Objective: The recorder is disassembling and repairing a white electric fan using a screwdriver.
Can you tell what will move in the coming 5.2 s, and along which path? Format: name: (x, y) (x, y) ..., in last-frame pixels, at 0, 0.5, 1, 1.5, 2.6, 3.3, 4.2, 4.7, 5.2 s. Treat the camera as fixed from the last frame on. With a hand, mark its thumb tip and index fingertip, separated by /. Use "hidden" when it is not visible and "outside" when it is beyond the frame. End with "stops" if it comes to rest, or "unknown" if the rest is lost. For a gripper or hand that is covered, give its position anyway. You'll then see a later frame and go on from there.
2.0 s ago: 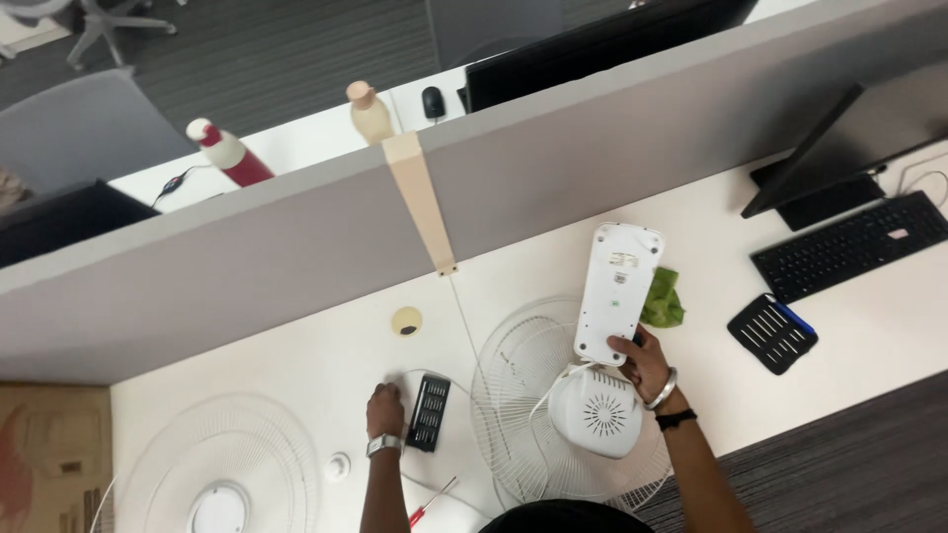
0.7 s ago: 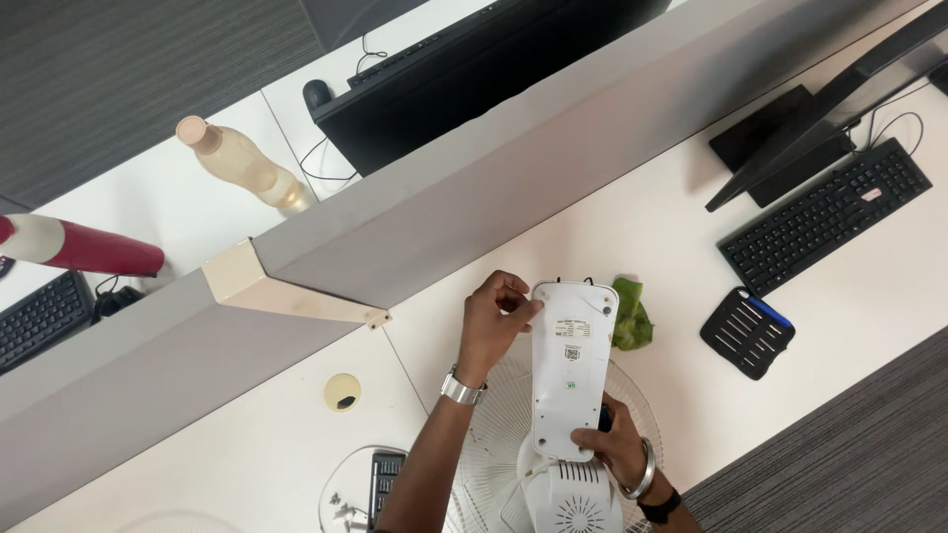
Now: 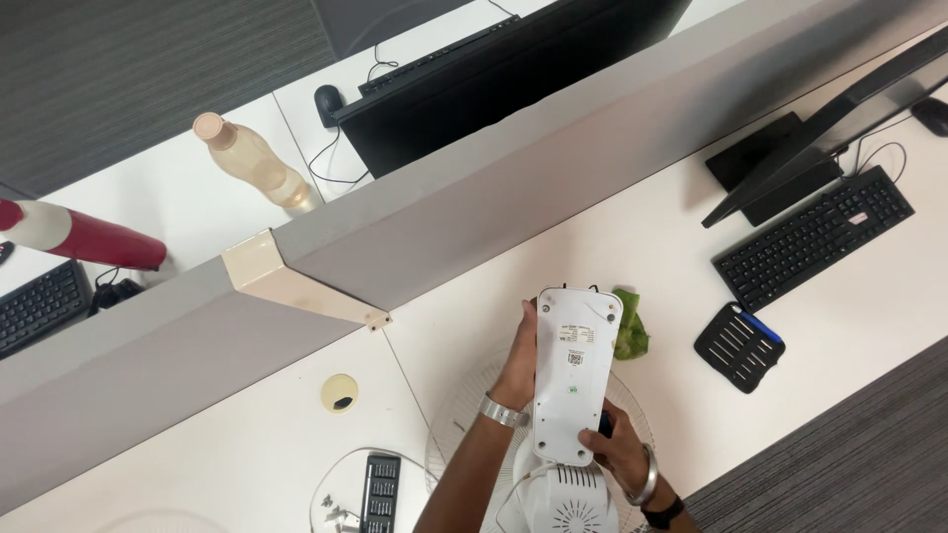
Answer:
white electric fan: (566, 437) (569, 439) (569, 442) (572, 440) (587, 426) (571, 437) stops
blue-handled screwdriver: (604, 423) (681, 349) (607, 320) (628, 313) hidden (595, 315) (570, 304) (562, 306) (542, 309)
left hand: (528, 306)/(569, 299) (572, 326)/(564, 303) (575, 330)/(565, 306) (589, 348)/(563, 306) (607, 357)/(570, 310) (593, 364)/(558, 318) stops
right hand: (581, 433)/(575, 403) (700, 373)/(692, 345) (629, 335)/(613, 316) (626, 327)/(618, 307) unknown

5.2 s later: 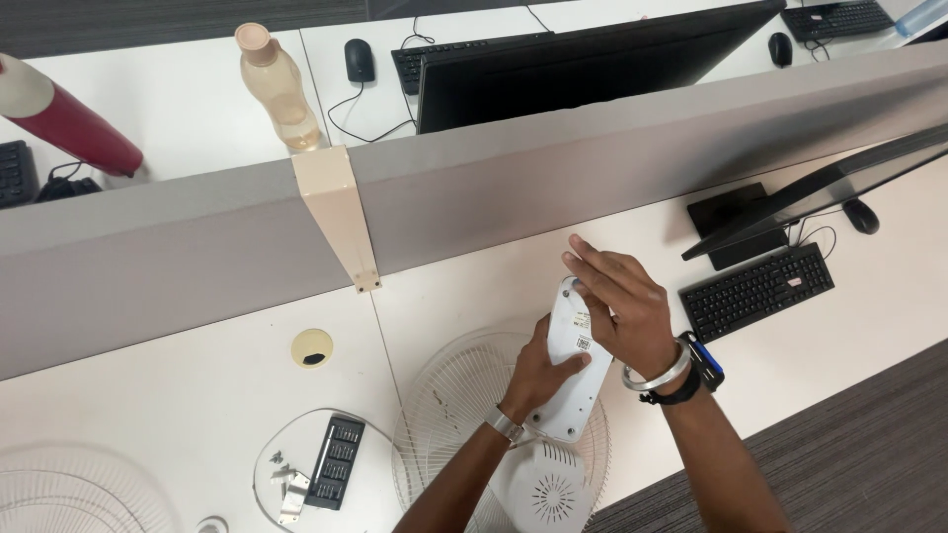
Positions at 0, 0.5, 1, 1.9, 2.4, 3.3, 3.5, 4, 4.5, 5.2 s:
blue-handled screwdriver: (582, 289) hidden hidden (607, 301) (623, 297) (601, 300) (607, 294) (606, 304) (601, 299) (614, 295)
left hand: (587, 359)/(558, 314) (587, 357)/(560, 314) (588, 359)/(563, 318) (609, 366)/(586, 327) (611, 364)/(588, 326) (606, 350)/(589, 317) stops
right hand: (573, 284)/(567, 261) (569, 287)/(552, 267) (592, 290)/(606, 280) (626, 320)/(638, 295) (632, 300)/(638, 303) (639, 318)/(648, 310) (612, 312)/(626, 316) (618, 314)/(634, 325) (650, 313)/(658, 304) (650, 305)/(639, 284)

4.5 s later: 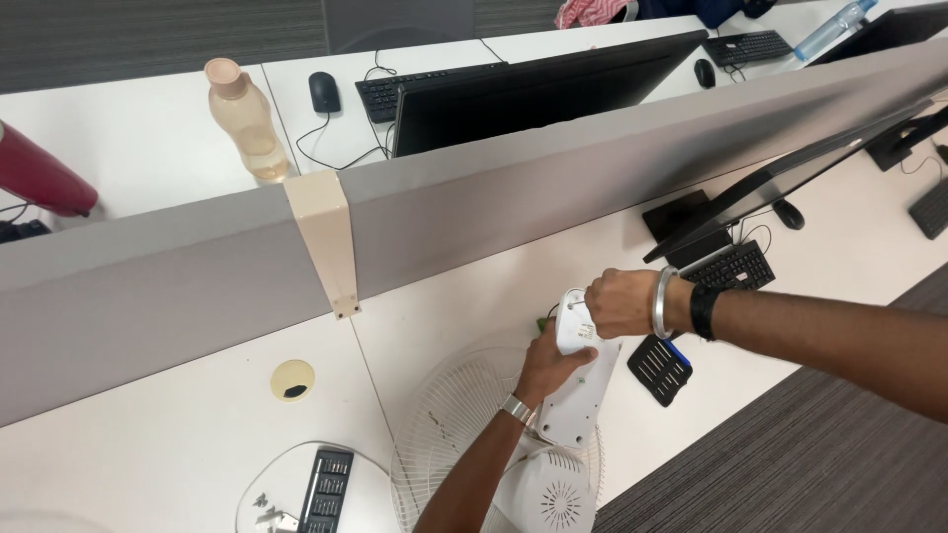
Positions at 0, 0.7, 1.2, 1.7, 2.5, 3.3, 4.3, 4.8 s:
blue-handled screwdriver: (582, 303) (594, 299) (595, 300) (598, 299) (603, 297) hidden hidden hidden
right hand: (627, 313)/(635, 303) (626, 305)/(615, 287) (630, 307)/(619, 293) (611, 315)/(616, 306) (604, 294)/(617, 296) (611, 307)/(597, 296) (617, 326)/(625, 320) (619, 334)/(625, 334)

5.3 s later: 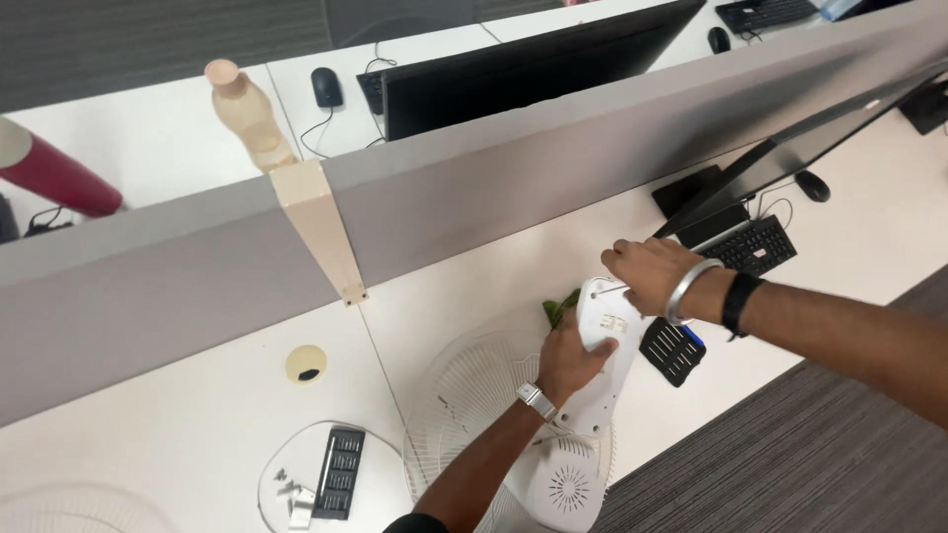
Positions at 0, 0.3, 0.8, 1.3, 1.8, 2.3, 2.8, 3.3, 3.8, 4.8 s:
white electric fan: (575, 419) (572, 423) (572, 417) (563, 415) (543, 394) (542, 397) (556, 397) (558, 395) (548, 401) (572, 393)
blue-handled screwdriver: (616, 289) (611, 300) (609, 298) (607, 295) (608, 423) (612, 434) (627, 420) (613, 373) (552, 363) (488, 362)
left hand: (614, 340)/(581, 312) (617, 344)/(583, 319) (615, 341)/(581, 316) (602, 338)/(570, 309) (552, 356)/(532, 335) (540, 353)/(523, 338) (562, 358)/(535, 336) (558, 366)/(550, 330) (551, 367)/(555, 356) (484, 360)/(487, 359)
right hand: (628, 294)/(630, 272) (641, 316)/(656, 309) (627, 310)/(633, 295) (616, 300)/(632, 315) (610, 423)/(597, 416) (611, 433)/(605, 424) (629, 426)/(615, 418) (609, 379)/(607, 370) (542, 372)/(560, 348) (612, 370)/(600, 346)

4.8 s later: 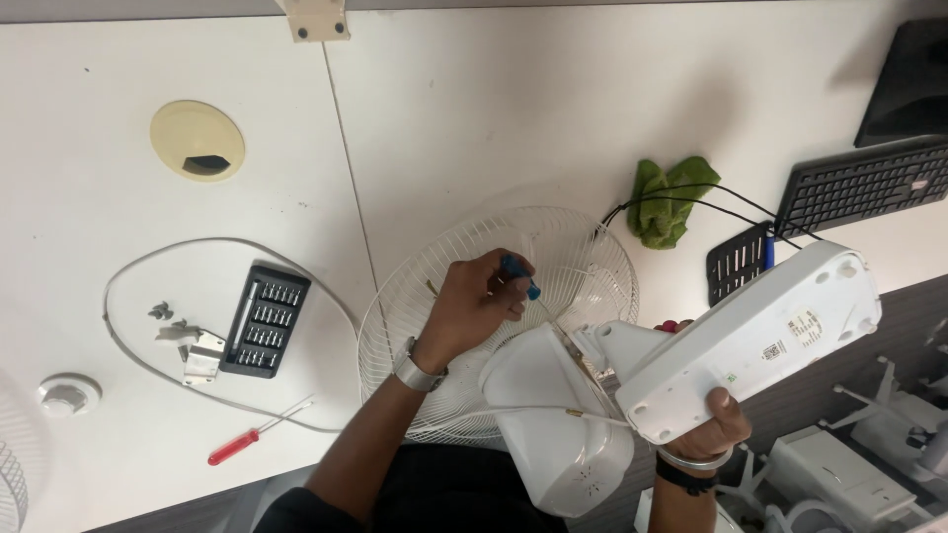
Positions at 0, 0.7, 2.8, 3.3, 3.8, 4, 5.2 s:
white electric fan: (630, 373) (624, 372) (606, 427) (606, 421) (606, 416) (606, 414) (605, 408)
blue-handled screwdriver: (530, 290) (535, 286) (551, 321) (548, 316) (555, 319) (556, 317) (572, 318)
left hand: (528, 286)/(530, 281) (528, 269)/(532, 270) (551, 309)/(545, 312) (555, 304)/(548, 281) (548, 299)/(554, 279) (563, 297)/(561, 289) (570, 284)/(576, 283)
right hand: (719, 392)/(702, 325) (711, 391)/(698, 326) (713, 466)/(711, 415) unknown

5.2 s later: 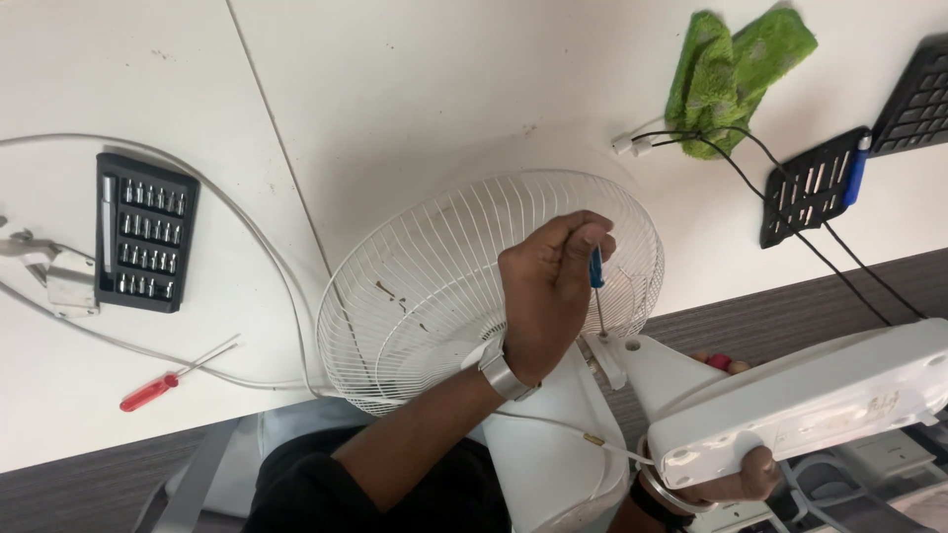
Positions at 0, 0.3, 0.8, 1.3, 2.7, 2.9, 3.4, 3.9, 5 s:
blue-handled screwdriver: (597, 281) (602, 321) (611, 282) (631, 306) (624, 313) (624, 319) (627, 277) (641, 256) hidden
left hand: (598, 230)/(607, 229) (587, 244)/(592, 290) (626, 243)/(617, 221) (642, 265)/(659, 280) (620, 242)/(623, 286) (629, 229)/(622, 289) (631, 246)/(642, 250) (648, 252)/(662, 257) (707, 296)/(654, 324)

